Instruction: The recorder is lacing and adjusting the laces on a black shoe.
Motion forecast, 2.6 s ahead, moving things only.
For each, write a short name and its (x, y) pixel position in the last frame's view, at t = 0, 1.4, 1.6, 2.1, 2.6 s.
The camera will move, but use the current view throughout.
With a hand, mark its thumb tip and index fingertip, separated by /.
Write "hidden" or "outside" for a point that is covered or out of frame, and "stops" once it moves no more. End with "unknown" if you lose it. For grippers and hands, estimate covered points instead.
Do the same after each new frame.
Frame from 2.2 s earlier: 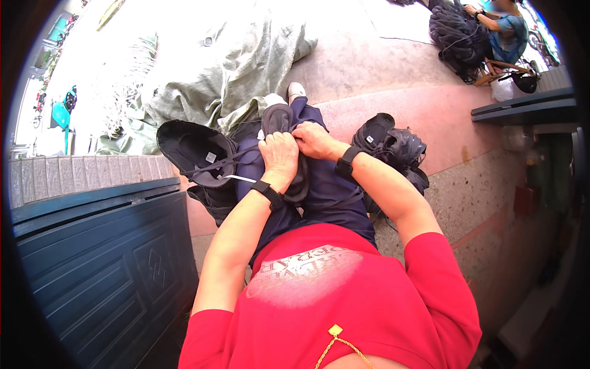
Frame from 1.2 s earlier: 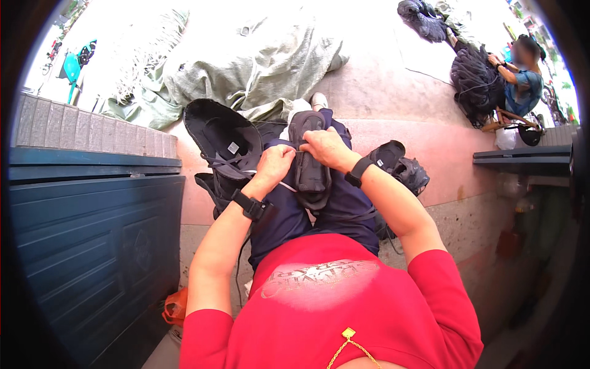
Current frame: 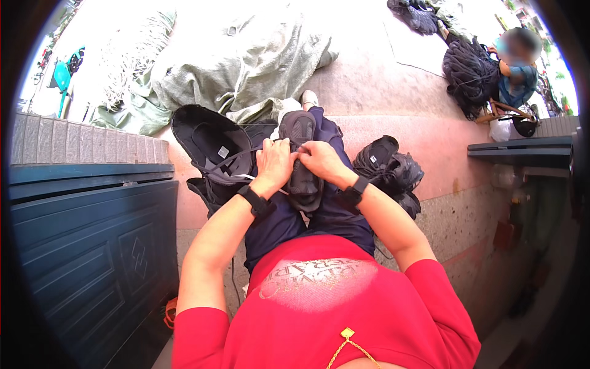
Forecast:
black shoe: (301, 157) (311, 164) (309, 164) (306, 160) (298, 157)
black shoelace: (298, 149) (321, 154) (307, 153) (300, 154) (298, 149)
left hand: (293, 155)/(286, 143) (323, 165)/(325, 164) (302, 159)/(302, 161) (301, 166)/(301, 164) (277, 140)/(275, 136)
right hand: (301, 151)/(305, 149) (331, 152)/(321, 156) (318, 155)/(307, 155) (306, 158)/(296, 158) (318, 160)/(309, 166)

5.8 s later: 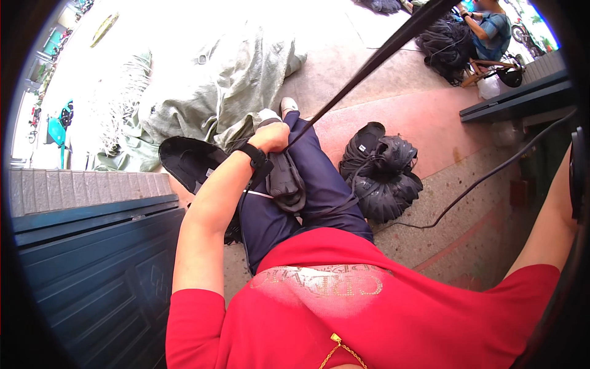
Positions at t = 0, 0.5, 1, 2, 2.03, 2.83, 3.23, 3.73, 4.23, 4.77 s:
black shoelace: (355, 81) (336, 68) outside (278, 150) (277, 150) (276, 150) (278, 149) (278, 152) (283, 147) (284, 143)
left hand: (278, 141)/(280, 140) (287, 138)/(284, 138) (303, 119)/(306, 113) (256, 150)/(258, 159) (256, 148)/(256, 157) (262, 160)/(259, 159) (265, 153)/(263, 155) (269, 166)/(267, 156) (273, 140)/(271, 138) (284, 133)/(282, 129)

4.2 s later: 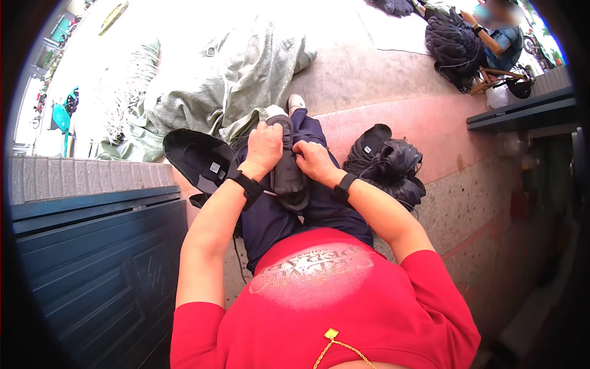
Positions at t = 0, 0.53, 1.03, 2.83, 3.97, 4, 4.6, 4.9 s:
black shoelace: (289, 145) (290, 142) (333, 143) (294, 147) (282, 152) stops
left hand: (279, 138)/(277, 135) (291, 132)/(289, 128) (266, 145)/(271, 139) (93, 143)/(93, 154) (267, 162)/(267, 163) (266, 162)/(267, 163) (265, 160)/(262, 161) (268, 159)/(267, 161)
right hand: (298, 157)/(295, 152) (331, 128)/(330, 123) (532, 85)/(532, 86) unknown

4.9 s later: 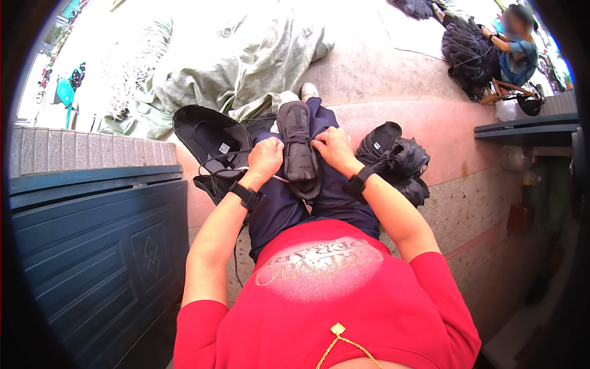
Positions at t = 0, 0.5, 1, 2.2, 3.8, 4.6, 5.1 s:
black shoelace: (297, 138) (298, 139) (306, 139) (321, 136) (334, 74) (299, 143) (298, 142)
left hand: (282, 144)/(279, 146) (289, 154)/(281, 145) (314, 118)/(315, 116) (278, 140)/(280, 129) (246, 108)/(249, 115) (275, 149)/(278, 150) (273, 155)/(272, 153)
right hand: (315, 144)/(317, 142) (308, 156)/(318, 146) (313, 152)/(314, 145) (397, 88)/(391, 93) unknown

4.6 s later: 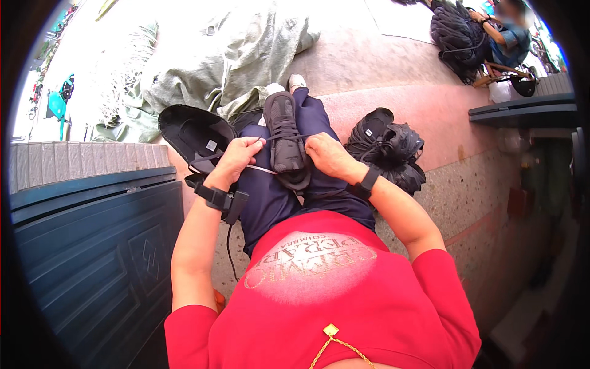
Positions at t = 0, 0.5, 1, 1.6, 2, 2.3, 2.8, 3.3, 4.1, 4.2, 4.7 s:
black shoelace: (285, 134) (285, 133) (285, 132) (284, 134) (297, 134) (287, 125) (362, 125) (274, 137) (342, 121) (345, 131) (358, 136)
left hand: (261, 142)/(265, 142) (260, 148)/(259, 146) (267, 142)/(264, 141) (273, 149)/(267, 142) (306, 122)/(304, 103) (291, 106)/(284, 94) (276, 122)/(281, 114) (263, 141)/(264, 137) (261, 140)/(265, 137) (262, 130)/(264, 128) (289, 140)/(291, 140)
right hand: (307, 153)/(308, 153) (307, 137)/(308, 135) (304, 139)/(304, 137) (300, 147)/(306, 141) (303, 146)/(301, 137) (300, 141)/(295, 135) (547, 92)/(540, 91) (280, 148)/(281, 144) (559, 102)/(556, 124) unknown

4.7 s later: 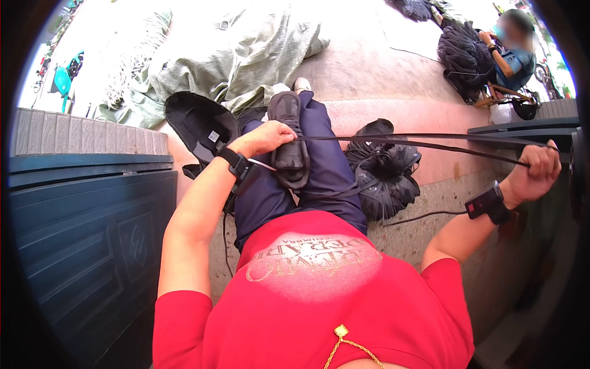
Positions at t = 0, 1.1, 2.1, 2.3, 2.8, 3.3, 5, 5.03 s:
black shoelace: (360, 137) (258, 134) (291, 130) (292, 129) (290, 131) (284, 127) stops
left hand: (291, 138)/(292, 139) (203, 115)/(204, 109) (285, 139)/(284, 138) (286, 139)/(286, 138) (286, 137)/(285, 138) (272, 119)/(272, 124) (289, 137)/(289, 131) (291, 137)/(290, 132)
right hand: (558, 160)/(550, 171) (297, 140)/(300, 139) (301, 138)/(298, 130) (301, 137)/(297, 130) (298, 136)/(298, 131) (296, 140)/(295, 130) (291, 128)/(287, 126) (288, 128)/(285, 125)

